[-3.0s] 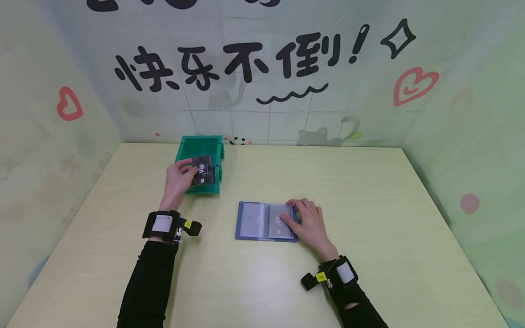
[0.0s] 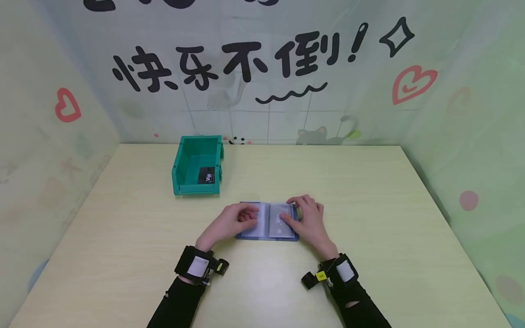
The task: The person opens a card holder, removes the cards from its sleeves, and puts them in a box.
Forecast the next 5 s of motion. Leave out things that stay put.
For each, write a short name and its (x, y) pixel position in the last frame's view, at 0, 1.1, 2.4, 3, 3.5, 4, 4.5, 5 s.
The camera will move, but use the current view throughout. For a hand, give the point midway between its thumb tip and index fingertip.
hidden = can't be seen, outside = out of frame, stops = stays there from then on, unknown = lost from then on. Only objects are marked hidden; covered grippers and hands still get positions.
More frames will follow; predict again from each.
blue card holder with clear sleeves: (268, 221) (266, 222) (260, 223) stops
black VIP card: hidden (280, 221) (268, 222) (267, 221) (263, 221) (246, 217) (213, 187) (204, 174)
left hand: (255, 215) (248, 213) (256, 213) (254, 212) (254, 210) (240, 207) (206, 182) (196, 171)
right hand: (280, 208) (272, 210) stops

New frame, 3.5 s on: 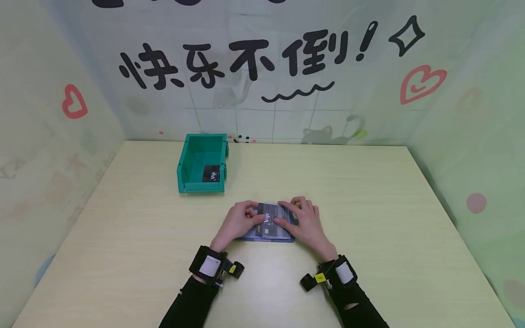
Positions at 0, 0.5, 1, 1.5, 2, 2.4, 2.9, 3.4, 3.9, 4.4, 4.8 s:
black VIP card: (267, 220) (251, 216) (218, 185) (209, 172) (210, 169) (212, 171) stops
left hand: (259, 210) (245, 206) (211, 180) (201, 169) (206, 166) (210, 170) (212, 180) (211, 182) (209, 172) (236, 197) (249, 211)

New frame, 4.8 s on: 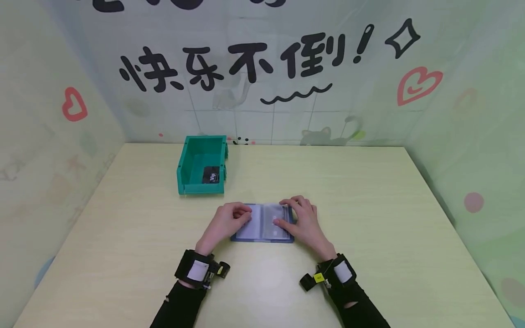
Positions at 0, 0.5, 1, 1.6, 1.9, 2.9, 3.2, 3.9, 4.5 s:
left hand: (248, 211) (250, 211) (251, 210) (244, 212) (241, 208) (260, 214) stops
right hand: (274, 211) (269, 209) (262, 212) (272, 213) stops

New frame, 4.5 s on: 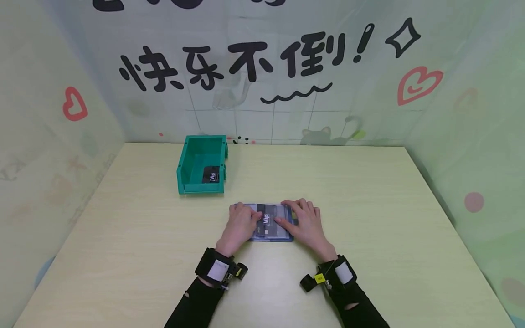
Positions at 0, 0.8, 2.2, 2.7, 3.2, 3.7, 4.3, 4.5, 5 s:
black VIP card: (267, 220) (249, 213) (206, 169) (212, 171) stops
left hand: (256, 216) (240, 203) (202, 167) (208, 171) (209, 181) (240, 200) (256, 212) stops
right hand: (275, 209) (275, 210) (276, 210) (276, 210) (276, 210) (277, 213) (269, 212) (269, 212) (264, 218)

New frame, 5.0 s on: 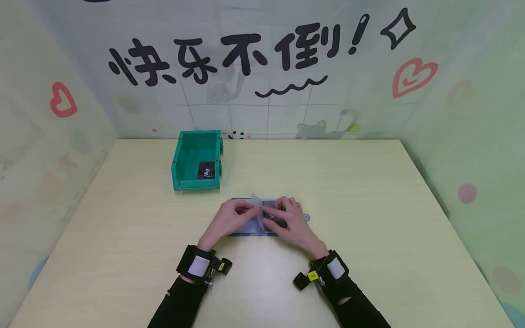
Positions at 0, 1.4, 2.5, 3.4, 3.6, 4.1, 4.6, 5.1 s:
black VIP card: (272, 216) (271, 215) (266, 215) (248, 210) (242, 204) (220, 178) (204, 163) (207, 165)
left hand: (255, 209) (257, 212) (255, 213) (240, 201) (234, 196) (211, 176) (195, 161) (201, 162)
right hand: (260, 213) (274, 210) stops

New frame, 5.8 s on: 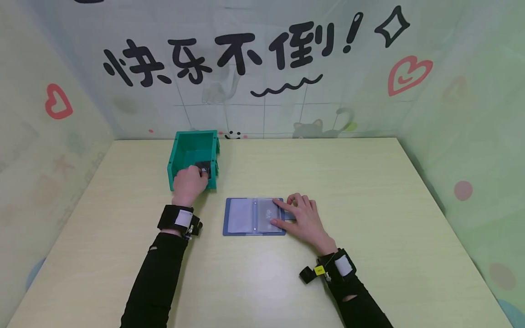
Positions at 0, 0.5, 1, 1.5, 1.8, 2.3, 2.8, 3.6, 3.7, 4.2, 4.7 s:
black VIP card: hidden hidden hidden hidden (271, 215) (271, 215) (271, 215) (269, 214) (269, 215) (269, 215) (252, 213)
left hand: (201, 178) (221, 181) (250, 218) (253, 219) (256, 217) (242, 200) (251, 208) (254, 207) (255, 207) (255, 208) (243, 206)

